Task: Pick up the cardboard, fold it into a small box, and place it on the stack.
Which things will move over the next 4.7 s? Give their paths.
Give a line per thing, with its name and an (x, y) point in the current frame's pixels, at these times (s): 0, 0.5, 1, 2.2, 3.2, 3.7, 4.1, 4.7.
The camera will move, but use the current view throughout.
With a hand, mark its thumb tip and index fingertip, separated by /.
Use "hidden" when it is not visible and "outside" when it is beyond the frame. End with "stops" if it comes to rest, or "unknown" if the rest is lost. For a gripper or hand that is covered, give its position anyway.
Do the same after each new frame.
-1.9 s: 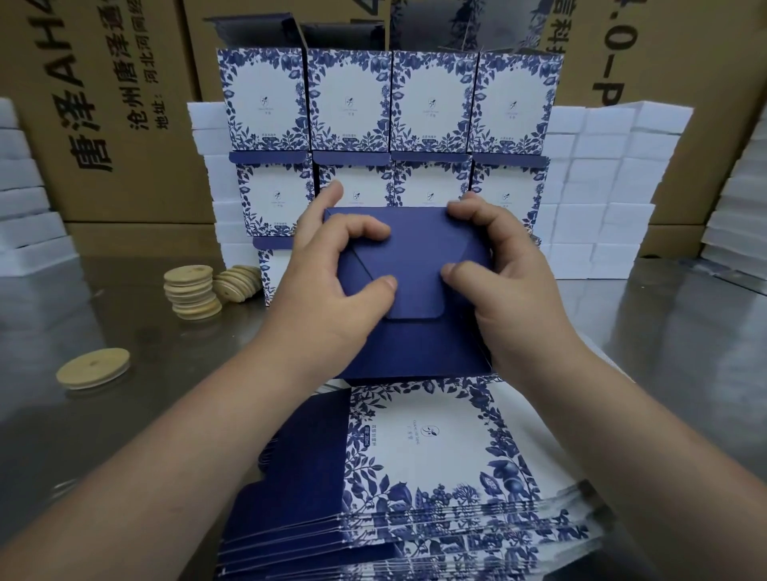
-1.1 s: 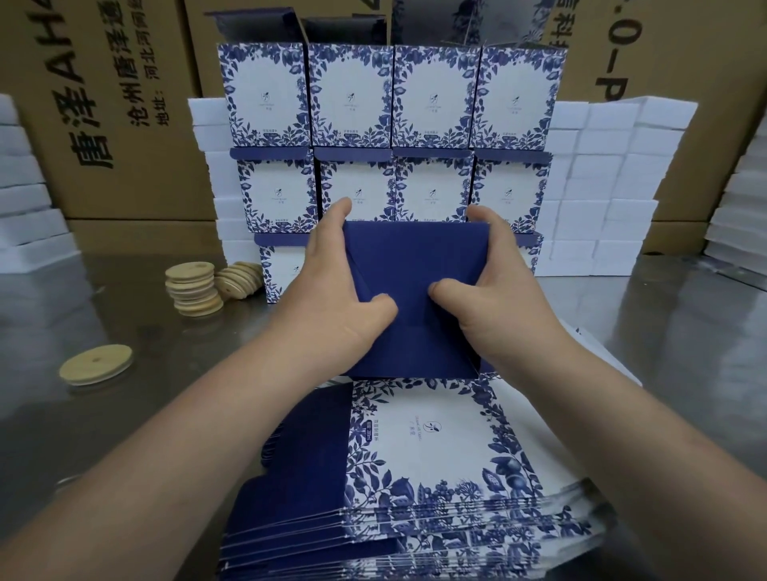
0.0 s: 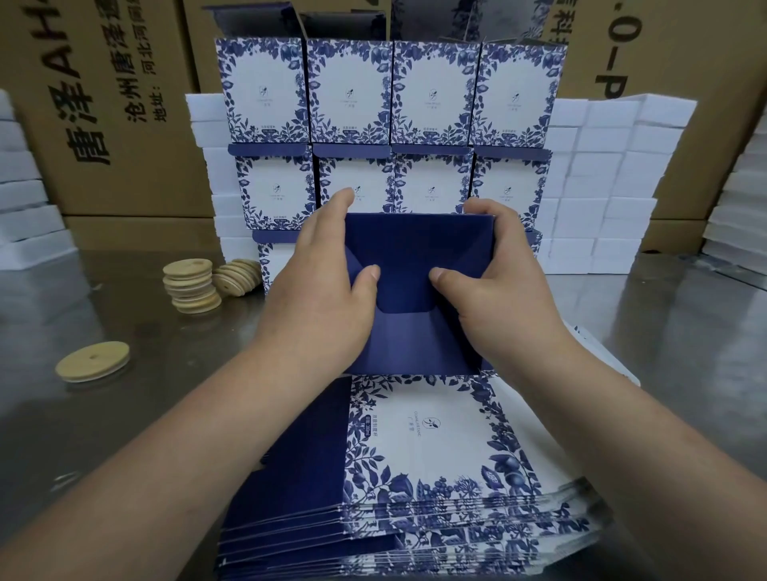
navy and white floral cardboard box: (415, 294) (415, 293) (415, 292) (413, 279) (421, 268) (416, 283) (416, 303) (412, 316)
left hand: (374, 260)/(353, 182) (370, 257)/(355, 184) (370, 254)/(353, 185) (295, 154)/(340, 141) (304, 205)/(291, 170) (353, 193)/(377, 201) (363, 193)/(402, 236) (367, 234)/(393, 258)
right hand: (430, 265)/(458, 200) (430, 263)/(461, 207) (431, 261)/(458, 218) (497, 196)/(469, 159) (479, 266)/(471, 142) (459, 253)/(447, 173) (453, 265)/(439, 262) (461, 226)/(429, 261)

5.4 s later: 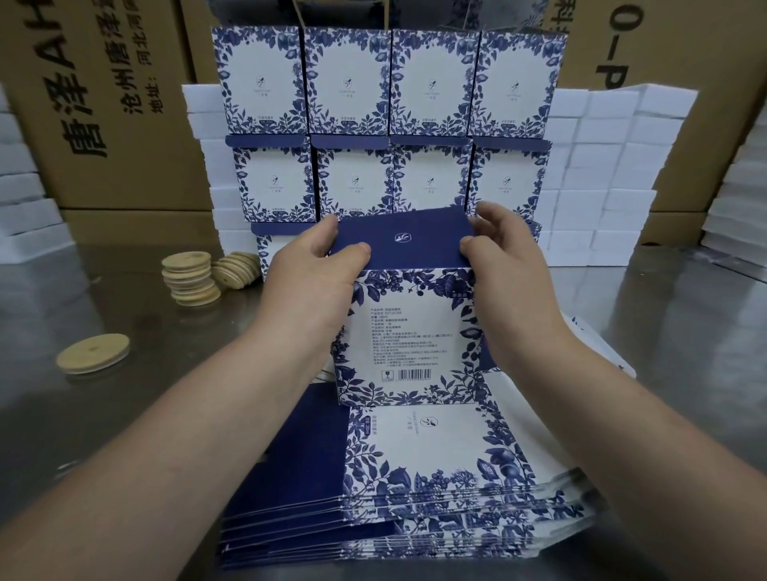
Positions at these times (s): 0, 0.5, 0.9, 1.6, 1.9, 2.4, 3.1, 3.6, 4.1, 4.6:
navy and white floral cardboard box: (407, 316) (407, 321) (406, 324) (412, 327) (409, 317) (415, 318) (406, 312) (423, 299) (403, 302) (404, 286)
left hand: (362, 234)/(349, 198) (384, 227)/(387, 228) (393, 279)/(405, 245) (393, 269)/(400, 226) (369, 268)/(394, 232) (364, 269)/(383, 247) (355, 268)/(369, 249) (330, 233)/(343, 225) (308, 201)/(347, 220) (351, 245)/(336, 226)
right hand: (459, 234)/(460, 198) (446, 229)/(419, 214) (399, 278)/(388, 248) (402, 268)/(388, 251) (433, 279)/(417, 247) (441, 271)/(424, 250) (486, 209)/(471, 186) (504, 227)/(476, 237) (456, 267)/(464, 225) (429, 283)/(439, 278)

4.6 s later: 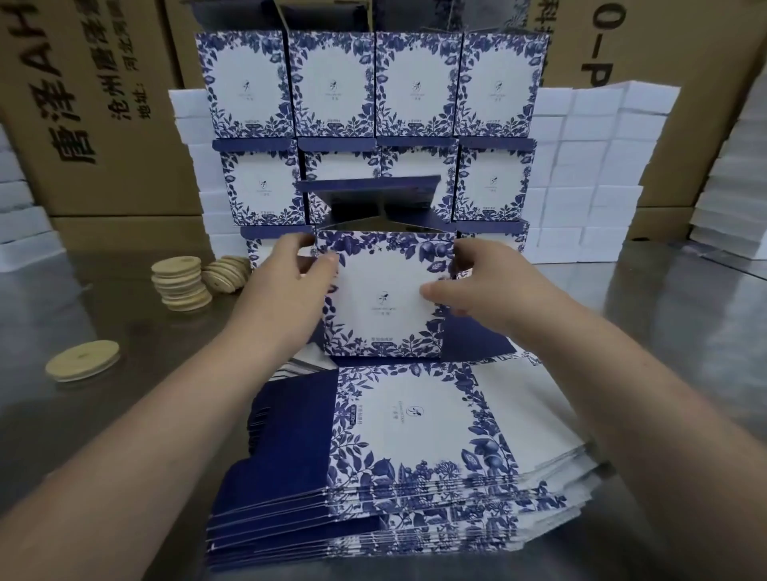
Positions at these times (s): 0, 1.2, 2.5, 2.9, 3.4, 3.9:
navy and white floral cardboard box: (383, 285) (238, 287) (278, 278) (295, 284) (269, 266) (269, 266)
navy and white floral cardboard box: (407, 419) (407, 419) (407, 419) (407, 419) (452, 421) (425, 318)
left hand: (334, 246)/(320, 228) (226, 263)/(190, 246) (256, 269)/(232, 246) (274, 239)/(268, 212) (449, 511)/(444, 400) (397, 312)/(416, 312)
right hand: (413, 282)/(423, 277) (355, 372)/(363, 327) (355, 372)/(362, 330) (359, 365)/(364, 323) (441, 254)/(429, 239) (455, 201)/(445, 195)

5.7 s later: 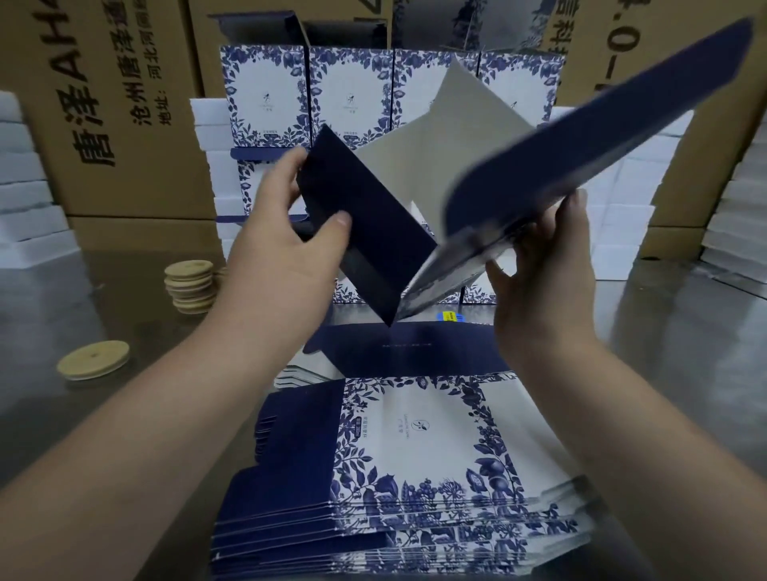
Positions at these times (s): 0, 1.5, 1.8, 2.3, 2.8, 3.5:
navy and white floral cardboard box: (437, 204) (370, 163) (370, 149) (361, 162) (448, 184) (440, 226)
left hand: (359, 198)/(337, 130) (263, 182)/(301, 192) (252, 173)/(296, 186) (272, 195)/(306, 213) (296, 245)/(310, 246) (424, 348)/(389, 243)
right hand: (544, 184)/(505, 173) (475, 220)/(480, 219) (495, 186)/(483, 227) (483, 187)/(477, 229) (568, 173)/(578, 158) (479, 205)/(495, 161)

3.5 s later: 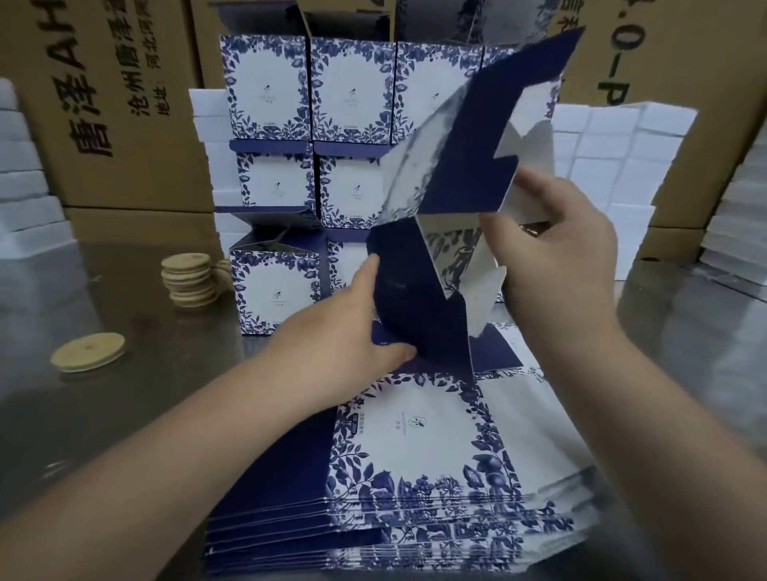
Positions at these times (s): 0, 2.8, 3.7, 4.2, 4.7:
navy and white floral cardboard box: (441, 222) (399, 225) (382, 219) (385, 232) (421, 254)
left hand: (423, 345)/(390, 239) (292, 215)/(314, 237) (328, 242)/(287, 154) (336, 249)/(288, 164) (365, 271)/(335, 174)
right hand: (481, 201)/(498, 156) (480, 195)/(428, 237) (450, 242)/(454, 190) (469, 223)/(476, 214) (539, 205)/(531, 180)

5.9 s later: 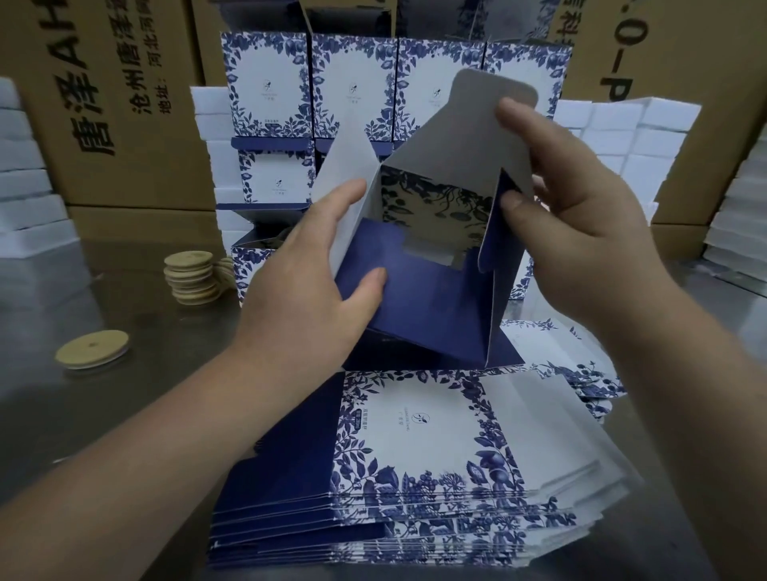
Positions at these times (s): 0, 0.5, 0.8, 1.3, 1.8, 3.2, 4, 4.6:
navy and white floral cardboard box: (425, 254) (430, 258) (441, 261) (428, 283) (415, 291) (410, 272) (412, 281) (412, 288)
left hand: (385, 268)/(373, 170) (396, 286)/(389, 222) (392, 280)/(398, 294) (392, 248)/(353, 153) (382, 247)/(367, 199) (359, 240)/(362, 147) (393, 253)/(323, 144) (386, 260)/(342, 183)
right hand: (503, 200)/(498, 103) (487, 212)/(475, 159) (504, 205)/(498, 145) (478, 213)/(464, 169) (450, 240)/(473, 221) (461, 251)/(467, 177) (443, 253)/(448, 196) (443, 257)/(456, 197)

